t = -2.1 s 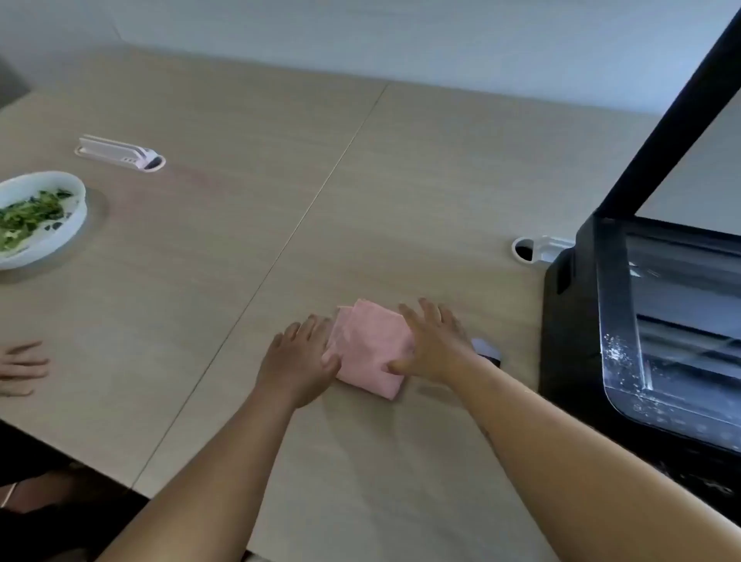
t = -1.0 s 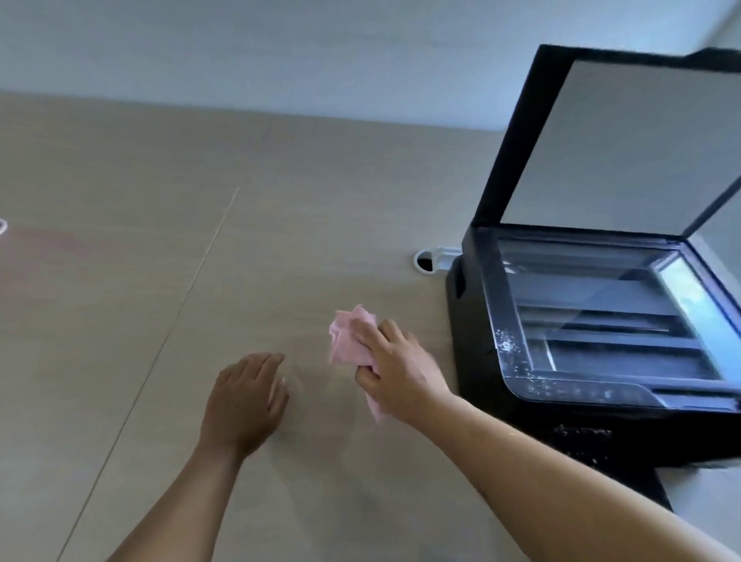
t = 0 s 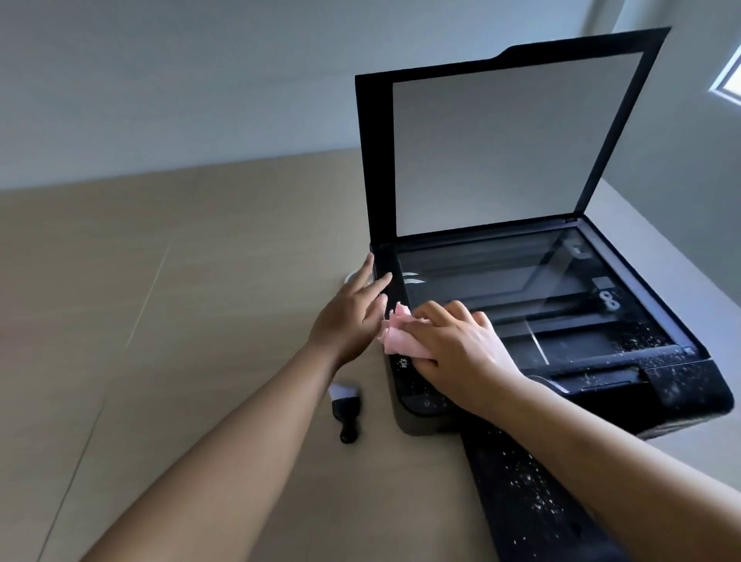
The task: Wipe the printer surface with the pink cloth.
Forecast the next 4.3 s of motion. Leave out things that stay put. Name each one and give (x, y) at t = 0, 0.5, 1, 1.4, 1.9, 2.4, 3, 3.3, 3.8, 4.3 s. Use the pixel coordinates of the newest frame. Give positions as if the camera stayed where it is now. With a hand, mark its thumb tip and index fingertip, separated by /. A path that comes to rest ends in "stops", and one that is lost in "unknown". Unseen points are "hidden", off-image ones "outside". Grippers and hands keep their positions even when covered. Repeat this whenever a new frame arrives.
pink cloth: (403, 334) (396, 343) (400, 342) (403, 361) (433, 387) (439, 408) (514, 376) (532, 360) (448, 366) (562, 373)
left hand: (382, 295)/(391, 274) (393, 295)/(414, 275) (394, 297)/(414, 276) (394, 296)/(412, 274) (394, 297)/(412, 275) (415, 301)/(402, 266) (414, 303)/(396, 276) (402, 307)/(395, 282) stops
right hand: (411, 351)/(394, 319) (401, 360)/(403, 339) (400, 350)/(406, 330) (403, 373)/(410, 355) (435, 410)/(434, 375) (437, 432)/(438, 405) (511, 400)/(506, 370) (530, 378)/(523, 344) (453, 381)/(437, 351) (559, 396)/(547, 353)

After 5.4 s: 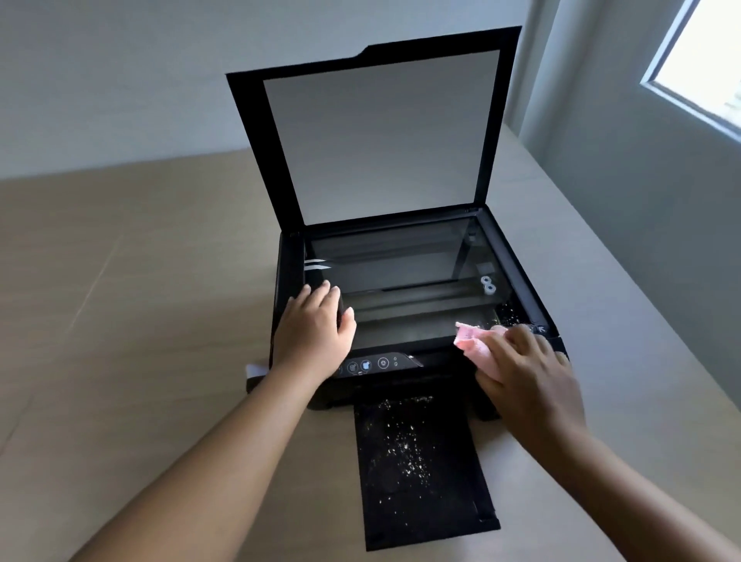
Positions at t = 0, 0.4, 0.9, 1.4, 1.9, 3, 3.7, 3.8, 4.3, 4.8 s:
pink cloth: (478, 346) (485, 350) (451, 352) (445, 341) (448, 353) (472, 363) (517, 366) (544, 360) (527, 339) (537, 344)
left hand: (347, 309)/(332, 292) (367, 317)/(352, 288) (366, 315)/(353, 287) (364, 318)/(343, 293) (367, 320)/(344, 301) (362, 322)/(345, 301) (366, 321)/(342, 302) (372, 321)/(343, 303) stops
right hand: (475, 371)/(479, 351) (482, 376)/(488, 351) (446, 373)/(455, 355) (454, 366)/(445, 334) (462, 373)/(447, 331) (472, 376)/(473, 333) (505, 366)/(492, 334) (527, 351)/(514, 316) (492, 340)/(481, 309) (506, 362)/(491, 326)

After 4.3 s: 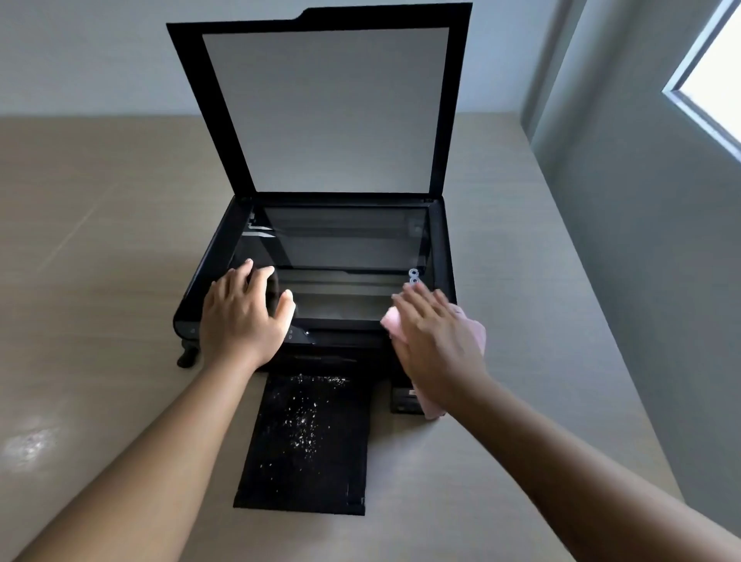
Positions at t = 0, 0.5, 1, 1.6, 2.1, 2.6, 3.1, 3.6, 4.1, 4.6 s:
pink cloth: (435, 338) (438, 344) (406, 341) (349, 337) (381, 375) (420, 350) (348, 339) (331, 355) (331, 363) (429, 372)
left hand: (285, 294)/(267, 274) (283, 295)/(267, 278) (281, 297)/(267, 275) (231, 283)/(222, 260) (233, 286)/(223, 267) (239, 288)/(222, 260) (232, 291)/(220, 260) stops
right hand: (399, 333)/(399, 301) (402, 357)/(400, 318) (333, 334)/(350, 302) (301, 354)/(318, 321) (374, 358)/(378, 335) (416, 327)/(435, 305) (308, 347)/(323, 312) (318, 370)/(324, 331) (318, 366)/(332, 336) (446, 341)/(455, 309)

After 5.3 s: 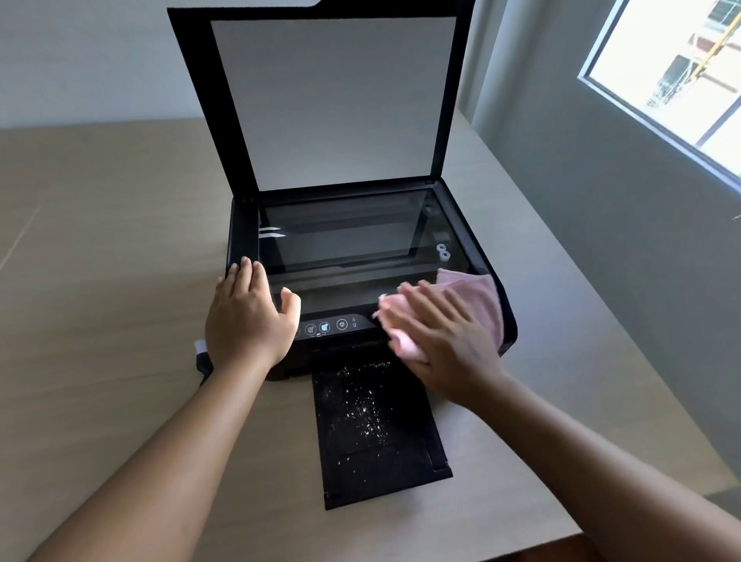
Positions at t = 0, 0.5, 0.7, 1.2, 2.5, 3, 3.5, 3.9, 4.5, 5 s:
pink cloth: (452, 311) (420, 314) (410, 304) (356, 321) (376, 314) (422, 313) (425, 314) (422, 307) (471, 312) (463, 337)
right hand: (397, 344)/(388, 303) (419, 326)/(413, 299) (408, 312)/(410, 288) (341, 339)/(342, 303) (374, 322)/(376, 301) (429, 312)/(427, 291) (423, 321)/(426, 307) (422, 309)/(423, 295) (470, 325)/(467, 294) (454, 346)/(462, 312)

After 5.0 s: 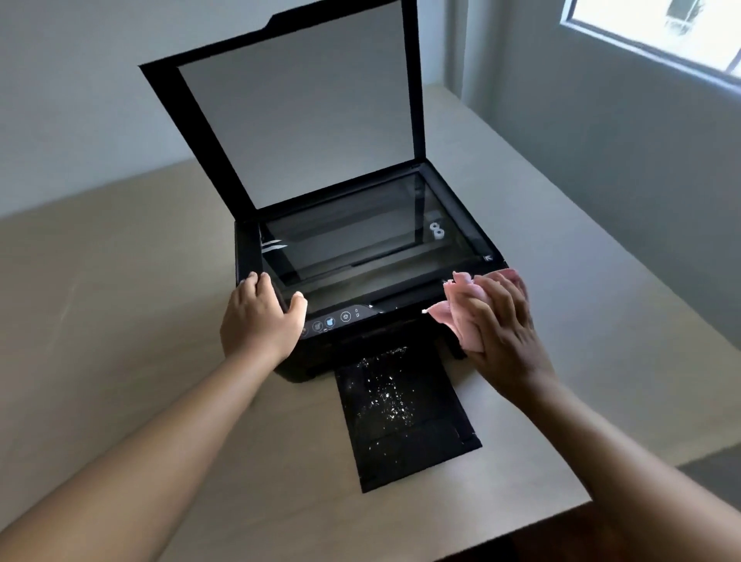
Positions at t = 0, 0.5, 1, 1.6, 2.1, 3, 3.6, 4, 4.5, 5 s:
pink cloth: (465, 308) (492, 318) (485, 315) (456, 306) (469, 327) (395, 326) (431, 320) (423, 308) (383, 331) (399, 338)
right hand: (458, 318)/(461, 284) (462, 312)/(504, 299) (470, 299)/(517, 293) (448, 318)/(444, 286) (459, 341)/(446, 315) (417, 318)/(421, 311) (433, 311)/(442, 316) (405, 302)/(422, 298) (383, 320)/(388, 314) (381, 328)/(404, 323)

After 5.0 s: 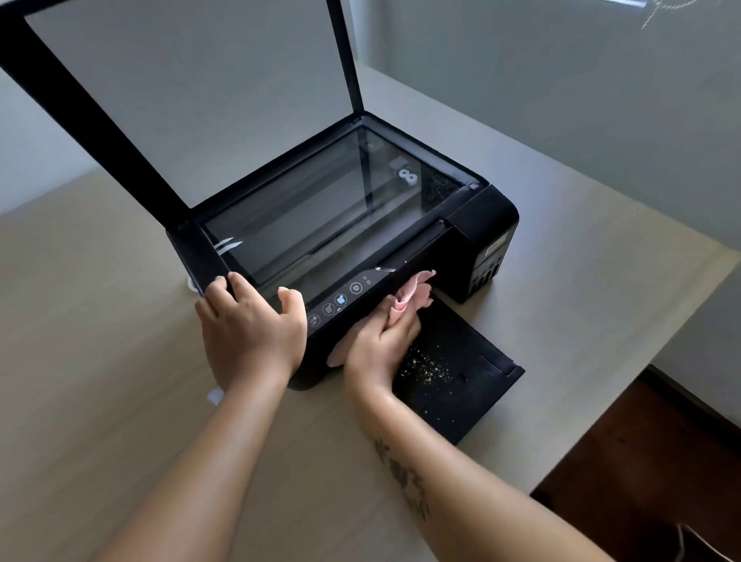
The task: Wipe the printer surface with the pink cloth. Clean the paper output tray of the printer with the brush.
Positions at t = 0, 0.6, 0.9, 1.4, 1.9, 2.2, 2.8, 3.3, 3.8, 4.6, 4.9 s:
pink cloth: (391, 311) (402, 311) (453, 294) (538, 343) (544, 323) stops
small black brush with white bristles: (215, 397) (215, 397) (215, 397) (215, 397) (215, 397) (215, 397) (339, 421) (443, 326) (409, 324) (384, 338) (381, 352)
left hand: (278, 291)/(231, 280) (279, 289)/(230, 280) (280, 289)/(239, 285) (322, 329)/(267, 316) (271, 559)/outside outside (312, 541)/(263, 518) (312, 369)/(246, 351) (303, 298)/(250, 281) stops
right hand: (389, 297)/(406, 286) (392, 321)/(400, 286) (473, 326)/(459, 301) (523, 368)/(490, 314) (327, 460)/(306, 432) (254, 451)/(231, 430) (363, 424)/(360, 414) (449, 320)/(452, 316) (418, 325)/(419, 319) (381, 346)/(378, 338) (383, 349)/(379, 343)

